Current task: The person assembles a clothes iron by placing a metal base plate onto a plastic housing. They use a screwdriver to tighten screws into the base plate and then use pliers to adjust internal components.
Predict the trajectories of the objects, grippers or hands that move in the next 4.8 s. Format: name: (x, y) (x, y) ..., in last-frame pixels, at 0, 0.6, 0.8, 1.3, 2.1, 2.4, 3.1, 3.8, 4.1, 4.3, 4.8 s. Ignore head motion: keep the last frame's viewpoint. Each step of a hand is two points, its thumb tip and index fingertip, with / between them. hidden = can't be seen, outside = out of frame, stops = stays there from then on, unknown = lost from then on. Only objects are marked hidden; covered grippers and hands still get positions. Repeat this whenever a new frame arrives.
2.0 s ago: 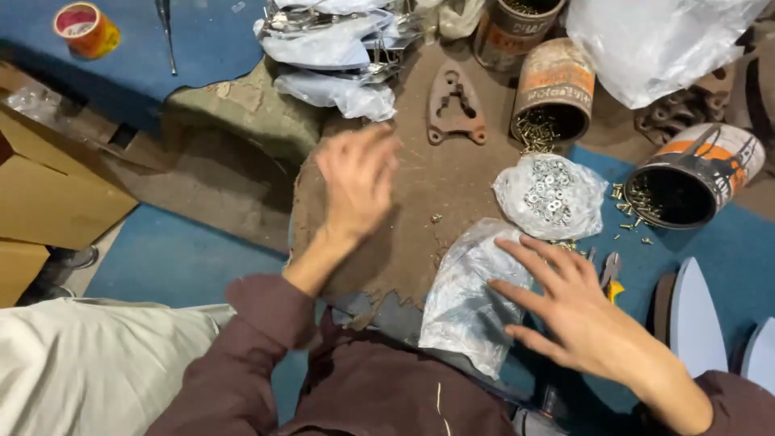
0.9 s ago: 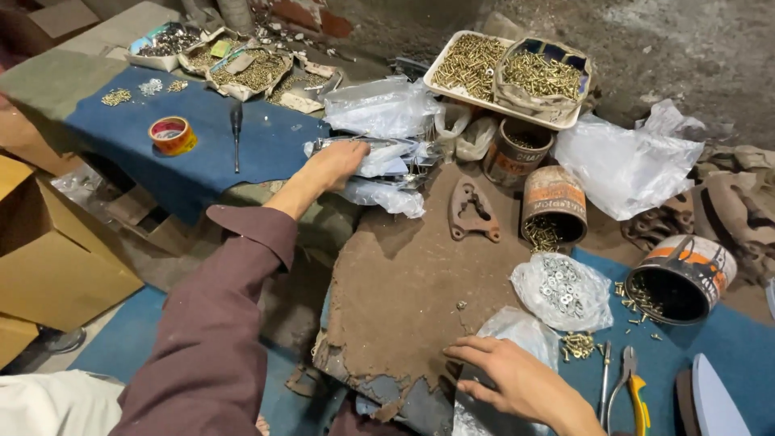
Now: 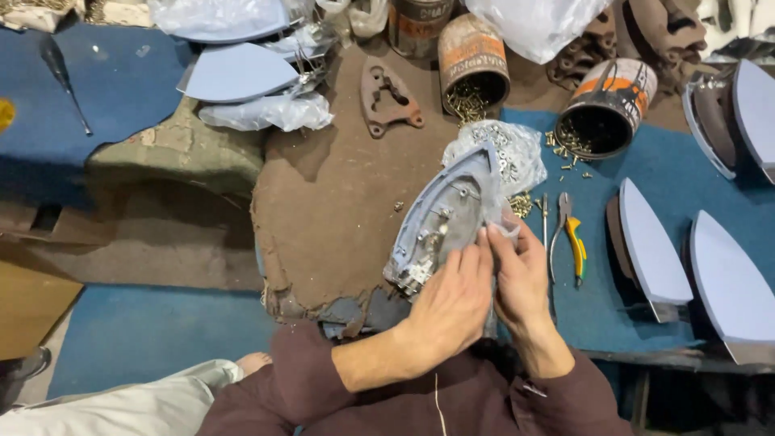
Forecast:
light blue iron base housing: (443, 220) (464, 254) stops
brown cast metal plate: hidden hidden hidden (650, 20) (617, 57) (472, 225) (468, 239) stops
clear empty plastic bag: (490, 230) (485, 265) stops
left hand: (480, 288)/(486, 238) (449, 269)/(454, 238) (446, 256)/(440, 223) (433, 236)/(423, 218) (431, 207)/(434, 181) (458, 241)/(446, 229) (449, 264)/(433, 237) (444, 307)/(441, 230) stops
right hand: (490, 222)/(485, 219) (498, 219)/(505, 206) (596, 100)/(592, 98) (669, 8)/outside (644, 43)/(674, 31) (485, 228)/(499, 221) (509, 235)/(514, 204) (488, 297)/(492, 218) (492, 302)/(489, 226) stops

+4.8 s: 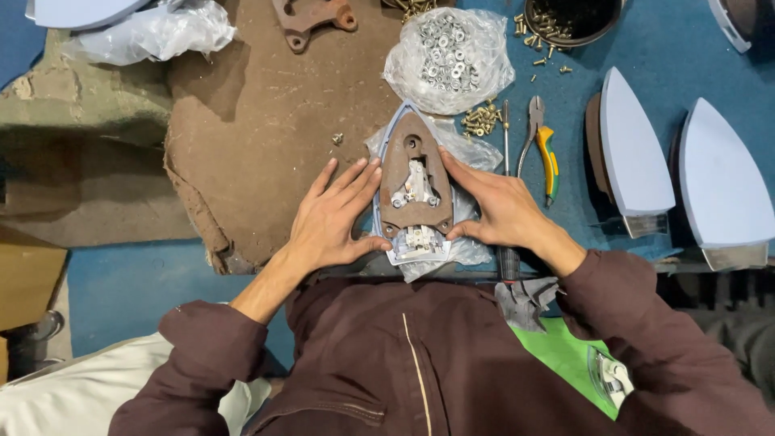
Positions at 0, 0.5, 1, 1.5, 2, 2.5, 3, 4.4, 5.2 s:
brass screw: hidden hidden hidden hidden hidden (478, 126) (484, 105) (435, 158) (413, 145)
small silver washer: hidden hidden hidden hidden hidden hidden (432, 54) (432, 154) hidden
left hand: (395, 251)/(383, 172) (394, 249)/(384, 174) (392, 240)/(381, 166) (370, 213)/(366, 166) (326, 135)/(323, 108) (440, 81)/(440, 57) (436, 48)/(442, 48) (421, 156)/(423, 147) (403, 151)/(417, 150)
right hand: (447, 241)/(442, 157) (448, 240)/(442, 159) (461, 141)/(455, 125) (458, 98)/(464, 92) (482, 124)/(482, 122) (483, 132)/(482, 122) (491, 104)/(492, 95) (439, 161)/(442, 159) (507, 271)/(527, 238)

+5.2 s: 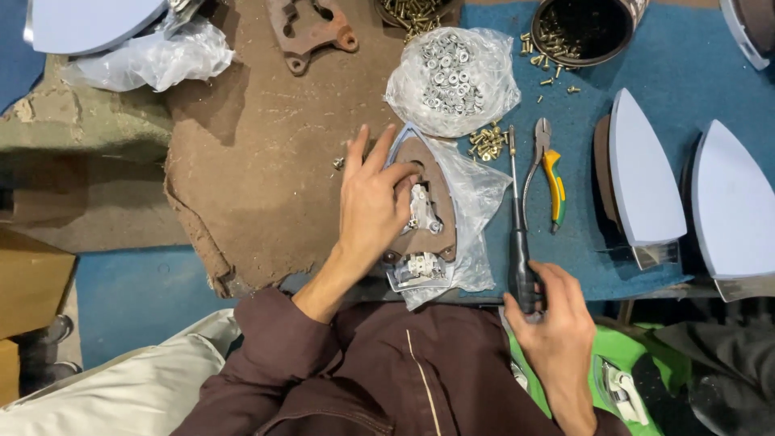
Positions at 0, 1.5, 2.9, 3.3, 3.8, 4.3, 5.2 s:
black screwdriver with red cap: (521, 242) (557, 168) (501, 130) (482, 144) (456, 163) (446, 176) (596, 270)
brass screw: (415, 170) (415, 169) (412, 189) hidden hidden hidden hidden
left hand: (405, 176)/(419, 174) (414, 169)/(390, 130) (363, 123)/(384, 94) (515, 145)/(495, 166) (476, 210)/(429, 201) (408, 277)/(378, 193) (488, 157)/(489, 141)
right hand: (511, 297)/(532, 265) (464, 165)/(473, 164) (429, 162)/(428, 155) (442, 158)/(465, 162) (472, 166)/(467, 173) (460, 264)/(462, 210) (542, 252)/(556, 248)

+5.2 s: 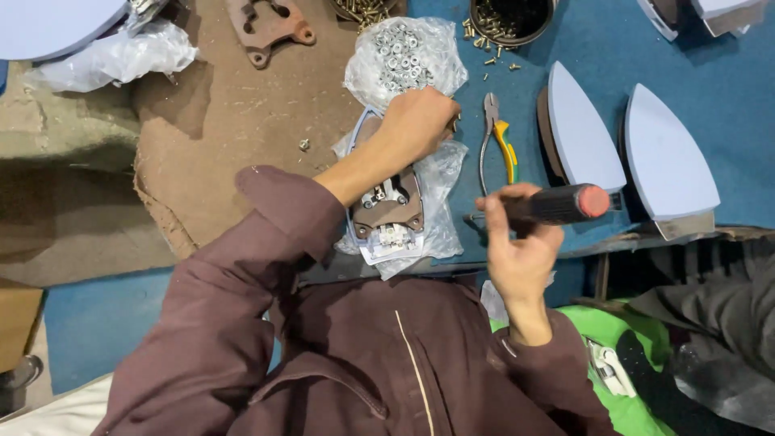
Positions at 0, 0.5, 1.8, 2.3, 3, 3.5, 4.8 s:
black screwdriver with red cap: (539, 208) (609, 248) (527, 275) (453, 170) (492, 220) (441, 241) (472, 215)
brass screw: hidden (436, 171) (411, 221) (412, 223) hidden hidden hidden
left hand: (445, 137)/(444, 122) (435, 175)/(442, 164) (412, 236)/(433, 223) (347, 199)/(381, 190) (564, 208)/(569, 197) (398, 171)/(394, 171) (354, 193)/(356, 184)
right hand: (491, 199)/(503, 194) (586, 248)/(592, 225) (443, 255)/(451, 252) (416, 209)/(409, 210) (637, 214)/(650, 187) (394, 254)/(407, 243) (427, 222)/(424, 215)

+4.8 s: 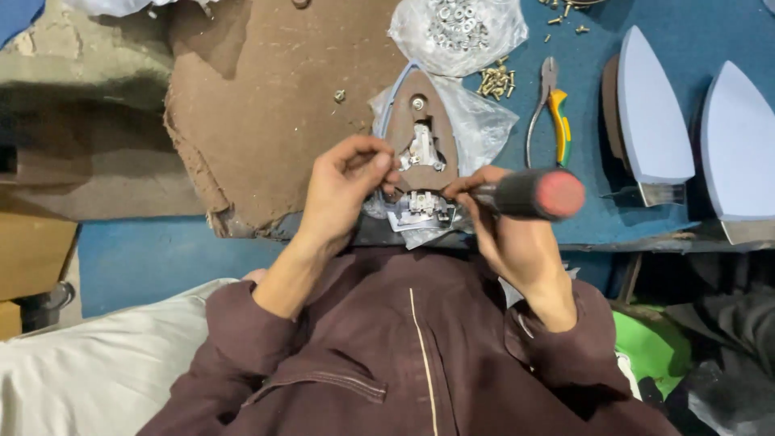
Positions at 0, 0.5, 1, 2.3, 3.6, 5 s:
light blue iron base housing: (418, 150) (418, 150) (418, 150) (418, 150) (418, 150) (399, 133)
brown cast metal plate: (420, 138) (420, 138) (420, 138) (420, 138) (420, 138) (406, 119)
black screwdriver with red cap: (515, 194) (570, 247) (560, 248) (509, 195) (385, 138) (438, 147)
brass screw: (395, 157) (401, 201) (394, 203) (388, 190) hidden hidden
left hand: (386, 157)/(389, 148) (397, 206)/(403, 195) (390, 203)/(397, 197) (376, 190)/(402, 203) (326, 129)/(379, 161) (401, 197)/(407, 160)
right hand: (463, 196)/(461, 189) (499, 242)/(533, 230) (479, 239)/(514, 230) (414, 188)/(428, 182) (449, 206)/(438, 166) (431, 207)/(432, 159)

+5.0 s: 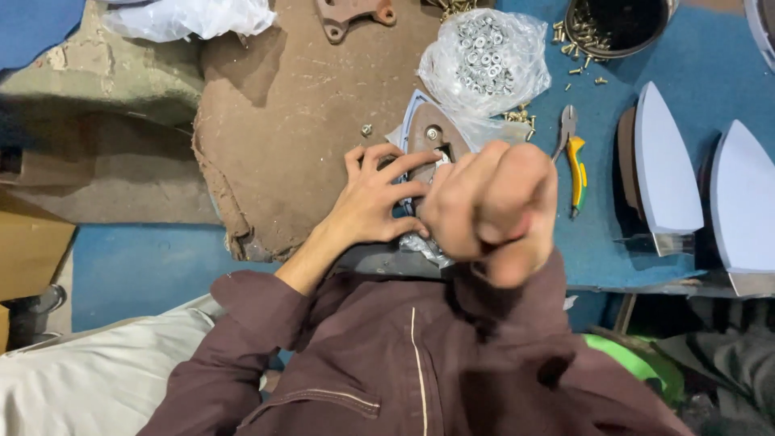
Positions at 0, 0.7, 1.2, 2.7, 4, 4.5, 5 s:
light blue iron base housing: (430, 170) (428, 162) (448, 208) (459, 171) (463, 180) (467, 173) (467, 163)
brown cast metal plate: (436, 155) (439, 148) (450, 202) (461, 160) (463, 163) (466, 166) (467, 160)
black screwdriver with red cap: (509, 222) (478, 190) (442, 164) (574, 191) (623, 192) (602, 132) (578, 62)
clear empty plastic bag: (466, 157) (466, 157) (466, 157) (477, 190) (493, 215) (485, 194) (494, 169)
brass screw: (432, 133) (432, 133) (432, 133) (432, 133) (432, 133) (442, 127) (451, 122)
brass screw: hidden hidden (431, 226) hidden hidden (459, 217) (459, 217)
left hand: (431, 232)/(435, 195) (435, 223)/(435, 194) (432, 235)/(418, 200) (459, 220)/(454, 187) (466, 223)/(462, 178) (449, 120)/(458, 111) (454, 151)/(437, 102)
right hand: (504, 280)/(499, 229) (440, 208)/(483, 156) (419, 161)/(433, 139) (640, 255)/(593, 212) outside/(692, 167) unknown

